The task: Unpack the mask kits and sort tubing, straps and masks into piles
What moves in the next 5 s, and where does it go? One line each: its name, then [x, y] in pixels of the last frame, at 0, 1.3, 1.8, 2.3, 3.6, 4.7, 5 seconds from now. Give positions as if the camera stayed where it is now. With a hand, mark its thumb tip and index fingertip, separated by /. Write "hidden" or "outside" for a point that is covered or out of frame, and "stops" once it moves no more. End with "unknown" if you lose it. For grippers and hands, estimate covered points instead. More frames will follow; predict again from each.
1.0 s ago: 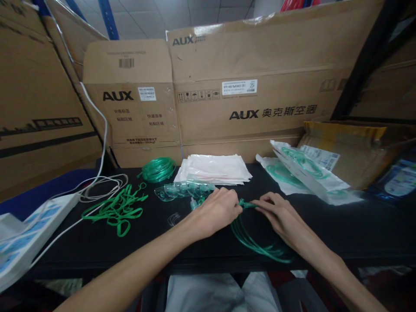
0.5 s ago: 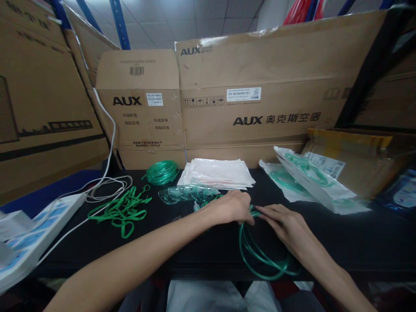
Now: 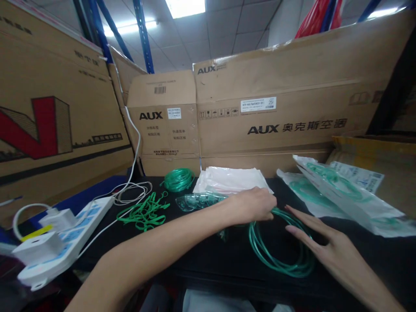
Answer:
clear green oxygen mask: [222, 232] [222, 232] [222, 232] [222, 232] [251, 225] [252, 250] [257, 245]
green elastic strap: hidden [231, 218] [231, 218] [231, 218] [250, 242] [238, 249] [243, 248]
left hand: [271, 218]/[270, 215] [259, 224]/[252, 214] unknown
right hand: [288, 228]/[285, 210] [197, 207]/[170, 223] outside [250, 298]/[234, 299] [248, 221]/[241, 221] [235, 258]/[229, 226] [246, 253]/[236, 234]

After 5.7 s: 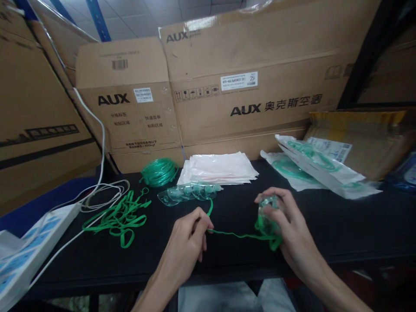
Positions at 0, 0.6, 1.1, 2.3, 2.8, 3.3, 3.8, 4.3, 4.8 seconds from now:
clear green oxygen mask: [268, 216] [250, 230] [249, 236] [253, 220] [248, 221] [246, 215] [248, 216] [250, 216] [254, 213]
green elastic strap: [242, 235] [236, 251] [233, 256] [122, 216] hidden hidden hidden hidden hidden
metal nose clip: hidden hidden hidden hidden hidden [239, 208] [241, 210] [245, 210] [247, 209]
left hand: [210, 215]/[213, 229] [234, 241]/[228, 251] [235, 246]/[234, 252] [109, 198]/[98, 201] [250, 206]/[249, 225] [241, 214]/[244, 218] [245, 220]/[243, 220] [244, 219]/[245, 220] [248, 220]/[250, 214]
right hand: [264, 204]/[265, 197] [245, 230]/[237, 218] [244, 231]/[240, 230] [238, 222]/[249, 199] [239, 224]/[232, 202] [244, 213]/[240, 206] [247, 210]/[246, 207] [250, 211]/[245, 208] [252, 212]/[249, 205]

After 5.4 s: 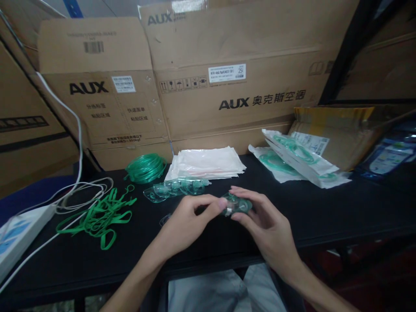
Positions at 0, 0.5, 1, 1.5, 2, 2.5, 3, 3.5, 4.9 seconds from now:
clear green oxygen mask: [237, 205] [231, 208] [234, 206] [237, 211] [237, 209] [235, 214] [237, 217] [233, 220] [227, 224]
metal nose clip: [229, 208] [225, 208] [224, 207] [230, 206] [230, 203] [231, 203] [228, 205] [220, 209] [177, 212]
left hand: [228, 204]/[232, 214] [225, 201]/[225, 212] [225, 206]/[228, 208] [226, 207]/[221, 203] [230, 213]/[229, 215] [230, 212]/[232, 215] [229, 213]/[225, 199] [221, 218]/[226, 202] [180, 202]/[183, 200]
right hand: [234, 213]/[238, 197] [228, 216]/[224, 199] [231, 212]/[226, 199] [232, 209]/[228, 205] [234, 209]/[225, 199] [235, 210]/[224, 202] [233, 208]/[225, 205] [227, 218]/[228, 210] [223, 217]/[220, 218]

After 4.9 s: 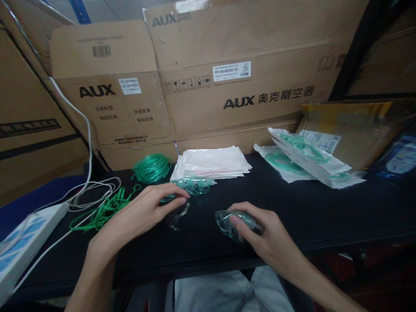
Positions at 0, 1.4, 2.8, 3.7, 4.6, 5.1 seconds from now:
clear green oxygen mask: [234, 224] [233, 228] [203, 185] hidden hidden hidden
metal nose clip: [183, 211] [178, 220] hidden hidden hidden hidden
white and clear kit pouch: [308, 152] [308, 152] [308, 152] [312, 150] [284, 116] [201, 139]
green tubing coil: [304, 147] [304, 147] [304, 147] [310, 148] [245, 142] [201, 138]
left hand: [186, 201]/[189, 199] [180, 218]/[183, 213] [194, 184]/[198, 179] [192, 179]/[194, 173] [240, 144]/[238, 143] [200, 144]/[199, 139]
right hand: [230, 218]/[227, 218] [229, 223]/[225, 222] [207, 183]/[202, 177] [257, 147]/[258, 146] [286, 92]/[286, 103] [230, 140]/[225, 145]

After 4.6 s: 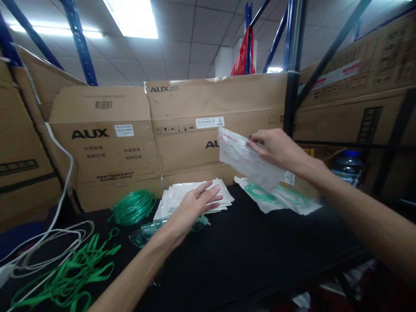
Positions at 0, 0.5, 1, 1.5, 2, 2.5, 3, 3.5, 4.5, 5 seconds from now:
white and clear kit pouch: [250, 159] [187, 180] [183, 178] [186, 180] [183, 181] [179, 188] [190, 194] [199, 195] stops
green tubing coil: [225, 180] [187, 178] [182, 177] [189, 181] [201, 188] [249, 159] [243, 161] [250, 171] [241, 270] [236, 266]
clear green oxygen mask with strap: hidden [188, 174] [181, 169] [186, 175] [193, 182] [240, 158] [232, 160] [232, 167] [227, 268] [225, 257]
left hand: [218, 185]/[218, 182] [187, 183]/[186, 177] [177, 180]/[181, 180] [188, 188]/[189, 187] [166, 183]/[174, 186] [174, 188]/[181, 192] [185, 191]/[187, 209] [192, 199]/[191, 194] [241, 284]/[245, 259] [235, 270]/[236, 259]
right hand: [247, 145]/[249, 151] [211, 180]/[208, 184] [212, 186]/[215, 191] [208, 187]/[208, 192] [215, 182]/[218, 186] [261, 155]/[259, 164] [254, 155]/[253, 163] [266, 161]/[269, 171] [249, 281]/[251, 284] [245, 268]/[248, 280]

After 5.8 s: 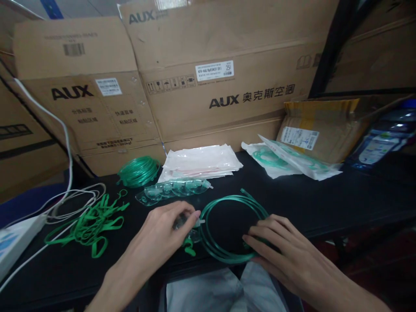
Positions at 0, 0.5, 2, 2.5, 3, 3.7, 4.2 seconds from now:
green tubing coil: [234, 229] hidden [174, 146] [135, 169] [126, 170] stops
clear green oxygen mask with strap: [186, 223] [211, 211] [195, 209] [195, 209] [195, 209] [213, 219] [223, 210]
left hand: [198, 214]/[196, 218] [217, 192]/[217, 189] [157, 137]/[160, 133] [130, 162]/[119, 168] [157, 203]/[164, 199] [162, 220]/[166, 211] [208, 204]/[211, 203]

